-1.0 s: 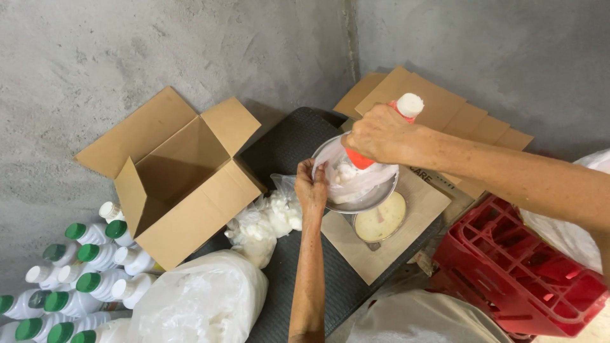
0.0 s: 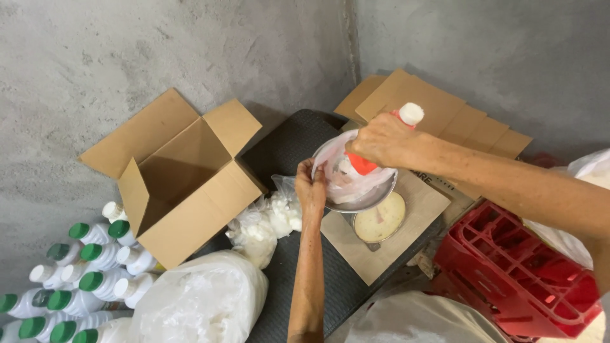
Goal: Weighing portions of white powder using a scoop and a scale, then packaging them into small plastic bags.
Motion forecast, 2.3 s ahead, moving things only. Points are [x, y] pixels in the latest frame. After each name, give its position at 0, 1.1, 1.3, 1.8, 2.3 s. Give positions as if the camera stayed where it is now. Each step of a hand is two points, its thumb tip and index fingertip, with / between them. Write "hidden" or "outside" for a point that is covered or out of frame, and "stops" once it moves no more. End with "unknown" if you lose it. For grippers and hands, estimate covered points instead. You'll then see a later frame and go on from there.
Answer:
red plastic scoop: [370, 155] [381, 145] [419, 137] outside outside
left hand: [318, 166]/[317, 161] [319, 167]/[313, 160] [321, 166]/[311, 157] [438, 175]/[424, 162] outside
right hand: [364, 151]/[361, 146] [396, 154]/[390, 142] [445, 147]/[454, 131] outside outside

